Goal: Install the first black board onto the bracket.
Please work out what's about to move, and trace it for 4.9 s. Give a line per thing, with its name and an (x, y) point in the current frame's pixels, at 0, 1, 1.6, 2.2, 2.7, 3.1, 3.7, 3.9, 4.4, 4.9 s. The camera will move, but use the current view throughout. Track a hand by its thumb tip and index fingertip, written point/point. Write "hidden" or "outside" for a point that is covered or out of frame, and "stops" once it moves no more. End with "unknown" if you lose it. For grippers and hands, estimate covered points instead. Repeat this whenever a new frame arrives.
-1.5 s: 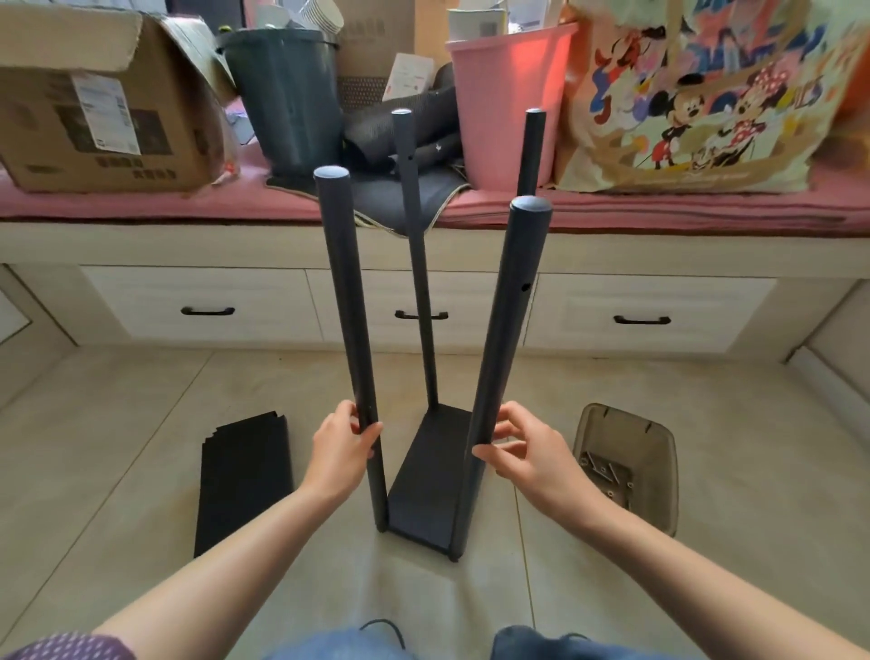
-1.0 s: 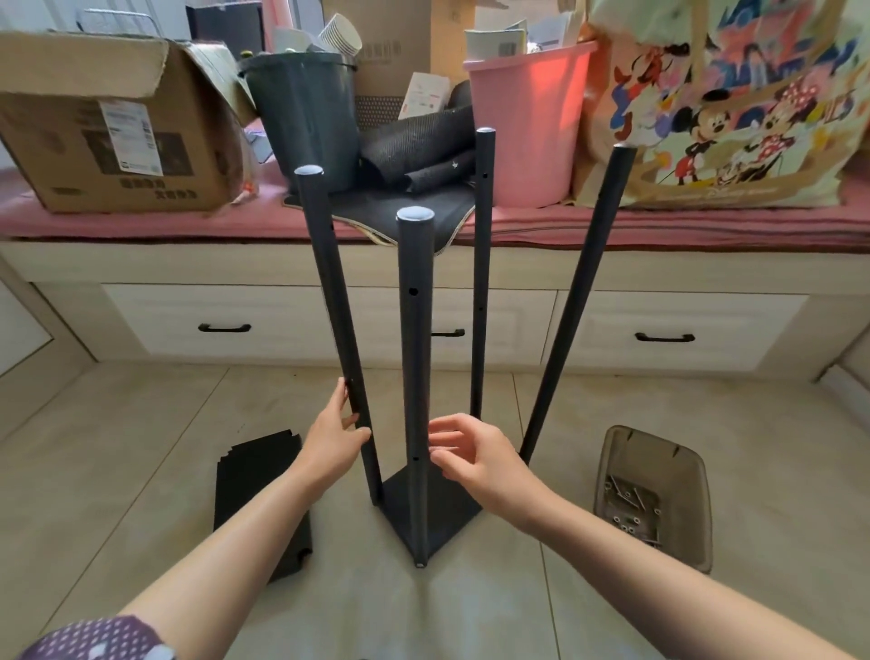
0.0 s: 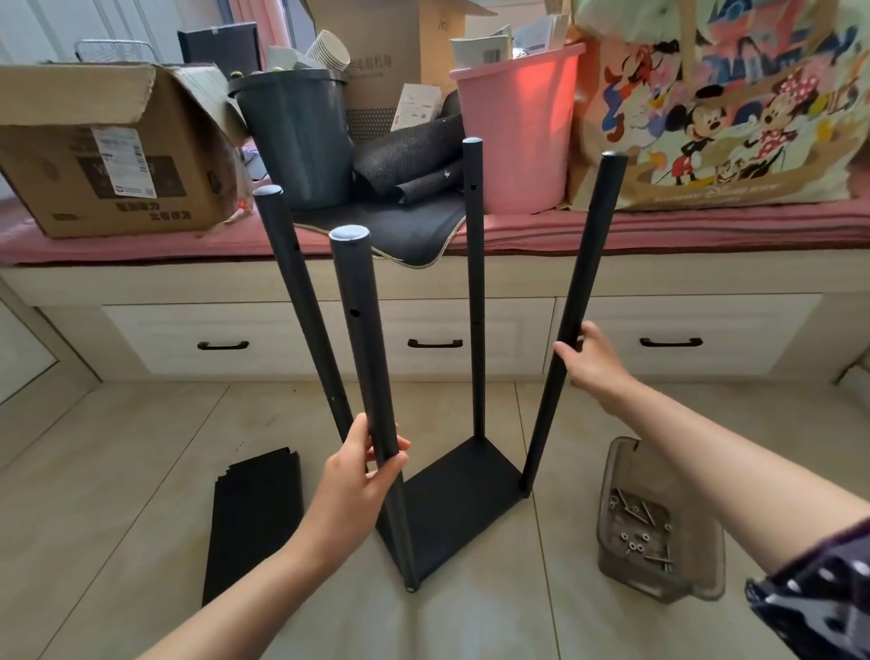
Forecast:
black four-post rack frame: (442, 435) (447, 452) (441, 453) (445, 460) stops
black notched shelf board: (254, 520) (254, 520) (254, 520) (254, 520) (252, 529) (254, 532) (253, 517) (241, 522) (175, 504) (59, 397)
left hand: (402, 453)/(399, 434) (322, 439)/(307, 407) (312, 455)/(302, 422) (222, 572)/(226, 563) (213, 603)/(204, 591) (218, 611)/(221, 598) (202, 570)/(209, 572) (182, 544)/(189, 545) (79, 489)/(84, 491) outside
right hand: (557, 341)/(564, 333) (560, 428)/(573, 410) (546, 493)/(556, 483) (364, 554)/(362, 555) (308, 565)/(318, 570) (290, 577)/(293, 589) (271, 544)/(286, 539) (261, 547)/(274, 541) (211, 515)/(210, 516) (111, 429)/(149, 422)

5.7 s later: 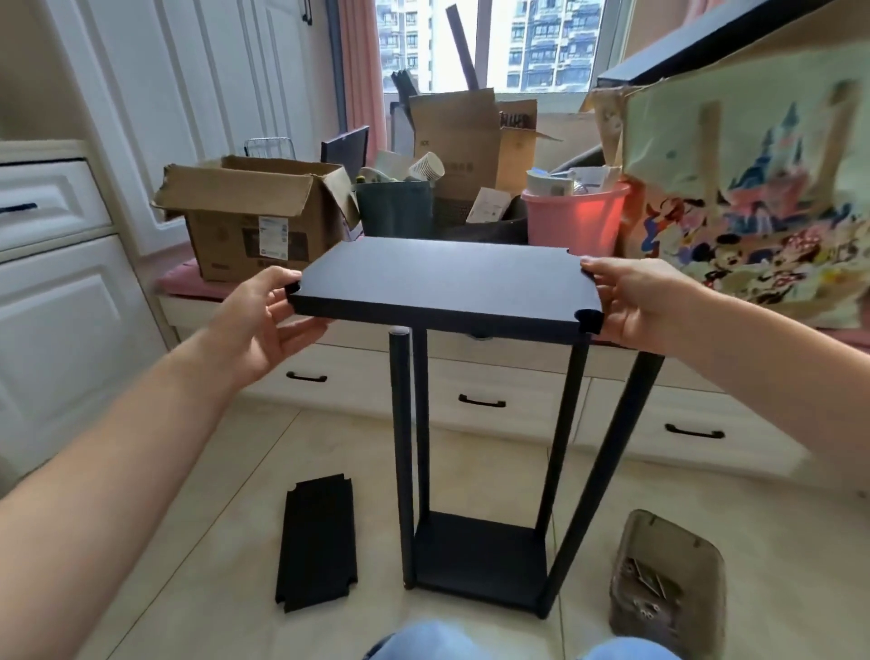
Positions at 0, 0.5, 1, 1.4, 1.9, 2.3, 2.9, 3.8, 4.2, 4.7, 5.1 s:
black notched shelf board: (449, 282) (525, 274) (523, 296) (512, 317) (508, 334) (505, 348) (502, 350) (498, 398) (498, 398) (499, 400) (496, 414)
left hand: (303, 277)/(311, 288) (409, 268)/(409, 274) (417, 298)/(419, 305) (412, 314)/(414, 320) (412, 330)/(411, 339) (409, 347)/(406, 351) (412, 345)/(413, 350) (411, 391)/(416, 397) (411, 391)/(415, 396) (411, 392)/(418, 395) (411, 407)/(416, 411)
right hand: (575, 265)/(569, 279) (646, 254)/(638, 270) (629, 272)/(614, 290) (616, 295)/(612, 320) (605, 317)/(608, 339) (597, 326)/(598, 349) (590, 332)/(587, 356) (579, 377)/(573, 392) (580, 385)/(575, 399) (592, 399)/(584, 408) (587, 417)/(579, 425)

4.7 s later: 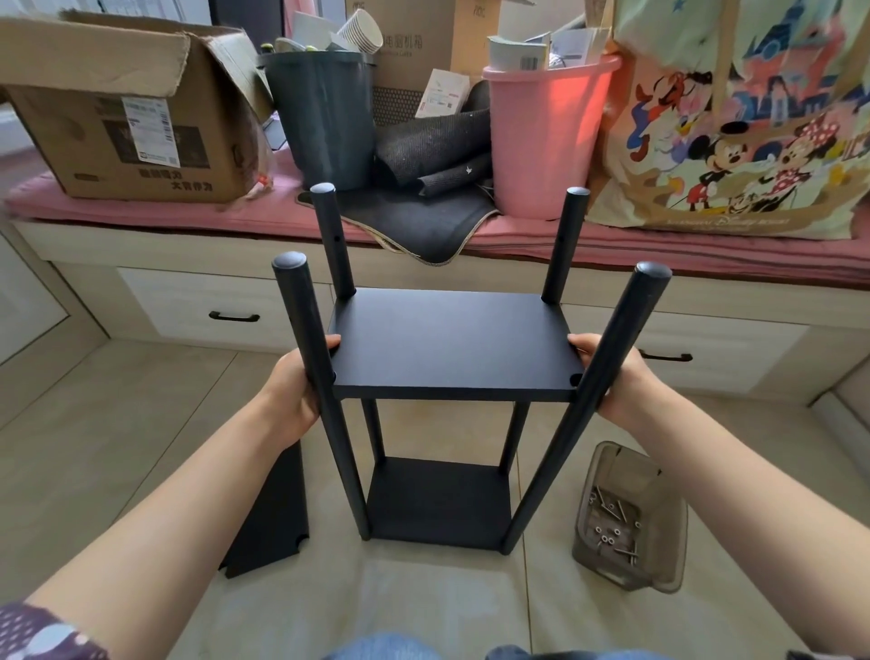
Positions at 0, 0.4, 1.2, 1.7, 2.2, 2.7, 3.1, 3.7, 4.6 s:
black four-post rack frame: (440, 444) (440, 444) (440, 444) (440, 444) (440, 444) (451, 449) (452, 495) (438, 512) (449, 491)
black notched shelf board: (454, 342) (451, 358) (449, 375) (447, 396) (445, 403) (445, 396) (453, 401) (440, 408) (450, 396)
left hand: (339, 339)/(349, 342) (342, 357)/(350, 361) (346, 373)/(352, 379) (350, 393)/(356, 401) (350, 405)/(358, 406) (355, 416)/(362, 422) (374, 428)/(393, 440) (426, 465)/(433, 456) (460, 447)/(460, 432)
right hand: (569, 336)/(558, 347) (561, 357)/(551, 365) (554, 381)/(552, 383) (543, 402)/(542, 408) (541, 407)/(535, 405) (583, 425)/(578, 418) (473, 468)/(496, 426) (439, 491)/(463, 424) (475, 468)/(469, 432)

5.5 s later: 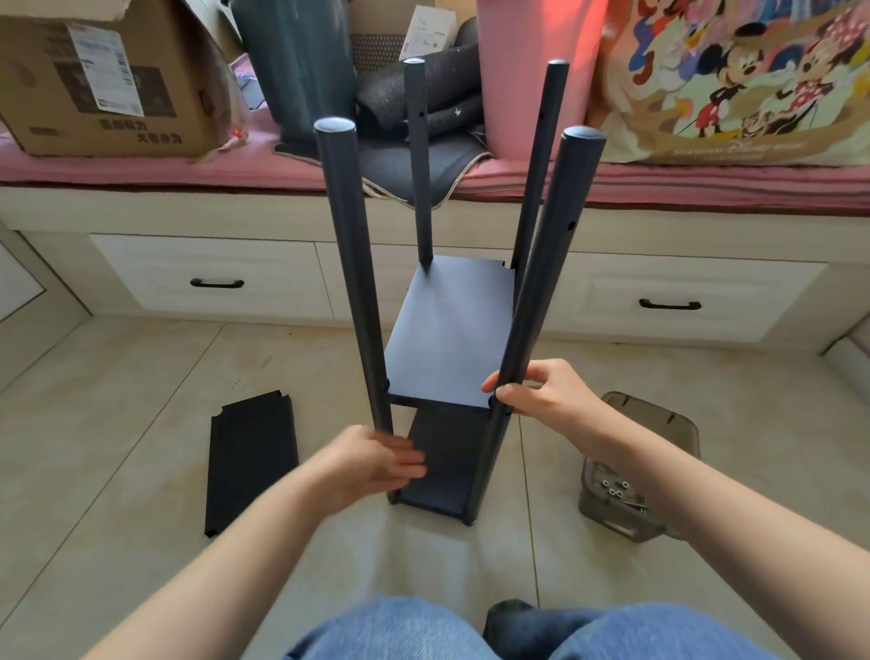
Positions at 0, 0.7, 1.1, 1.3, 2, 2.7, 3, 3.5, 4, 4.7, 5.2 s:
black four-post rack frame: (449, 401) (453, 407) (425, 404) (428, 404) (424, 400) (425, 394) (421, 399) (416, 393) (413, 402) (429, 395) (449, 391)
black notched shelf board: (451, 329) (456, 330) (416, 345) (417, 345) (415, 343) (416, 343) (416, 341) (418, 341) (410, 343) (422, 340) (433, 340)
left hand: (403, 466)/(413, 446) (403, 370)/(417, 367) (430, 403)/(439, 394) (436, 404)/(442, 395) (453, 402)/(465, 388) (446, 390)/(455, 383) (305, 316)/(277, 321) (328, 327)/(328, 313) (331, 344)/(287, 324) (496, 434)/(483, 379) (507, 426)/(488, 379)
right hand: (494, 388)/(483, 390) (513, 378)/(506, 352) (527, 340)/(540, 334) (538, 387)/(549, 366) (464, 413)/(460, 393) (470, 416)/(468, 404) (470, 416)/(471, 406) (472, 415)/(473, 403) (474, 415)/(473, 407) (491, 392)/(482, 391) (601, 498)/(619, 482)

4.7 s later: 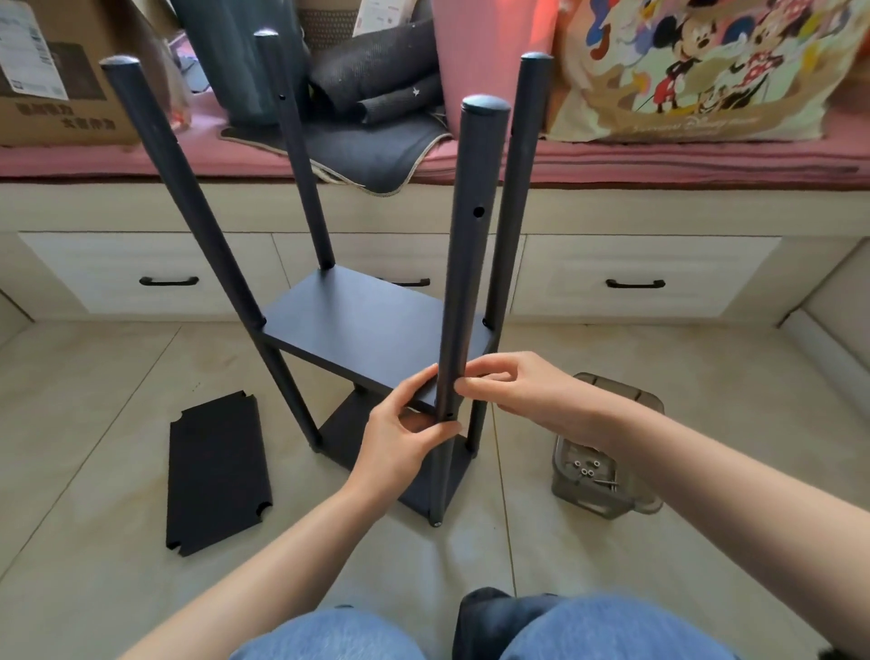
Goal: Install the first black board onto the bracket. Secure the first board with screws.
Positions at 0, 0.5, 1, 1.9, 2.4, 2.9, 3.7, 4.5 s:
black four-post rack frame: (387, 388) (409, 382) (413, 383) (413, 384) (405, 383) (392, 387) (381, 386) (378, 385)
translucent gray plastic bin: (608, 449) (608, 449) (582, 466) (564, 493) stops
silver screw: hidden hidden hidden hidden (532, 465) (477, 426) (462, 418) (464, 415)
left hand: (459, 424)/(443, 368) (470, 415)/(449, 368) (467, 412)/(445, 369) (463, 414)/(444, 370) (467, 410)/(450, 366) (465, 409)/(450, 363) (414, 384)/(386, 369) (428, 366)/(428, 363)
right hand: (449, 381)/(442, 381) (572, 479)/(588, 462) (545, 529)/(534, 521) (524, 507)/(522, 493) (539, 464)/(537, 465) (481, 442)/(482, 441) (467, 432)/(467, 435) (465, 427)/(466, 428)

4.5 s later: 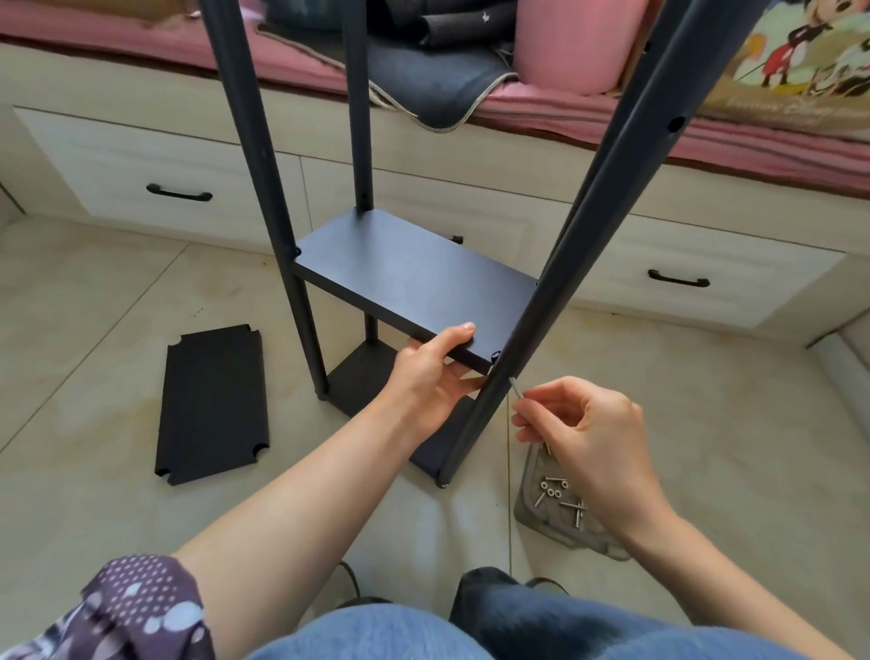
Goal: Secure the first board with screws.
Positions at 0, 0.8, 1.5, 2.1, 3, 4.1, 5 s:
right hand: (516, 402)/(519, 403) (514, 389)/(513, 390) (517, 392)/(527, 393) (520, 389)/(521, 390) (514, 391)/(519, 388) (501, 381)/(505, 350) (493, 394)/(498, 318)

